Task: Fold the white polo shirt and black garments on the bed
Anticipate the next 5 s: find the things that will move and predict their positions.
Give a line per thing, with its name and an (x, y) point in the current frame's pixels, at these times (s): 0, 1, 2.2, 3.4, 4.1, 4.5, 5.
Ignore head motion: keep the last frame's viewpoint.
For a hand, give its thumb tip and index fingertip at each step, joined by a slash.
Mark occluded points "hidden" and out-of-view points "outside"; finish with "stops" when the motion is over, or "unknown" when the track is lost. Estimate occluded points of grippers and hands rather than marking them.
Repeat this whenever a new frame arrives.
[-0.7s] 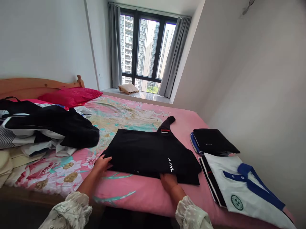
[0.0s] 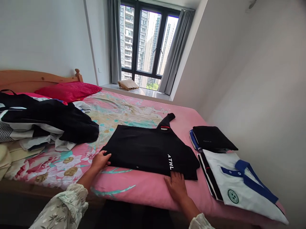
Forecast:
black shirt with white lettering: (147, 149) (145, 144) (144, 144) (143, 143) (141, 141) (142, 141) (144, 142)
left hand: (112, 153)/(108, 151) (152, 169)/(153, 158) (151, 164)/(154, 157) (157, 159)/(157, 151) (161, 148)/(166, 143) (162, 146)/(163, 146) (167, 153)/(168, 151)
right hand: (167, 177)/(171, 172) (189, 168)/(184, 162) (154, 174)/(154, 164) (167, 171)/(169, 164) (189, 166)/(182, 158) (190, 166)/(186, 162) (191, 169)/(187, 166)

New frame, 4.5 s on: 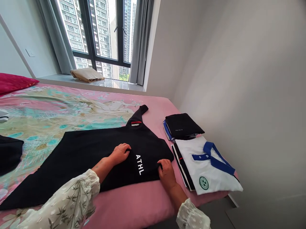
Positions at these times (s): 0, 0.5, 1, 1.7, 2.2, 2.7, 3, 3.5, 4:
black shirt with white lettering: (98, 153) (100, 155) (98, 158) (107, 158) (106, 162) (106, 166) (107, 193) (103, 195) (103, 195)
left hand: (128, 152)/(131, 151) (134, 160)/(136, 157) (139, 176)/(138, 157) (85, 180)/(87, 167) (17, 221)/(44, 195) (8, 217)/(44, 194) outside outside/(60, 218) outside/(29, 219)
right hand: (161, 167)/(157, 164) (162, 170)/(158, 168) (162, 173)/(157, 170) (144, 176)/(152, 162) (158, 188)/(145, 176) (162, 181)/(150, 173) (175, 211)/(158, 201) (113, 216)/(115, 194) (116, 216)/(118, 193)

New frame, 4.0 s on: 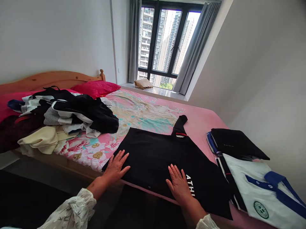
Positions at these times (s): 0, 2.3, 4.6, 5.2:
black shirt with white lettering: (159, 163) (154, 151) (155, 160) (154, 163)
left hand: (128, 166)/(129, 154) (137, 133)/(138, 129) (137, 142)/(142, 141) (143, 148)/(143, 142)
right hand: (167, 179)/(169, 168) (181, 117)/(181, 119) (180, 153)/(177, 152) (161, 146)/(161, 144)

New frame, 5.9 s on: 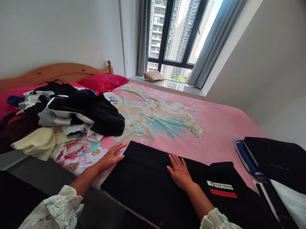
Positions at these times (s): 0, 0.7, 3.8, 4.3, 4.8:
black shirt with white lettering: (160, 184) (166, 186) (165, 182) (164, 180) (164, 176)
left hand: (125, 155)/(127, 145) (141, 166)/(142, 154) unknown
right hand: (168, 166)/(169, 155) (161, 167)/(165, 156) (221, 183)/(216, 171) (222, 185)/(216, 171) (229, 186)/(222, 171)

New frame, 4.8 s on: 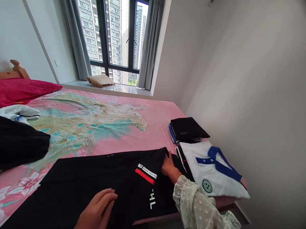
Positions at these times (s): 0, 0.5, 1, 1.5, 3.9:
black shirt with white lettering: (103, 184) (105, 182) (106, 190) stops
left hand: (113, 203)/(116, 197) (144, 171)/(145, 159) (145, 171)/(145, 159) outside outside
right hand: (158, 163)/(154, 154) (166, 149)/(167, 144) (157, 152)/(162, 146) (155, 166)/(156, 157) (123, 206)/(132, 176)

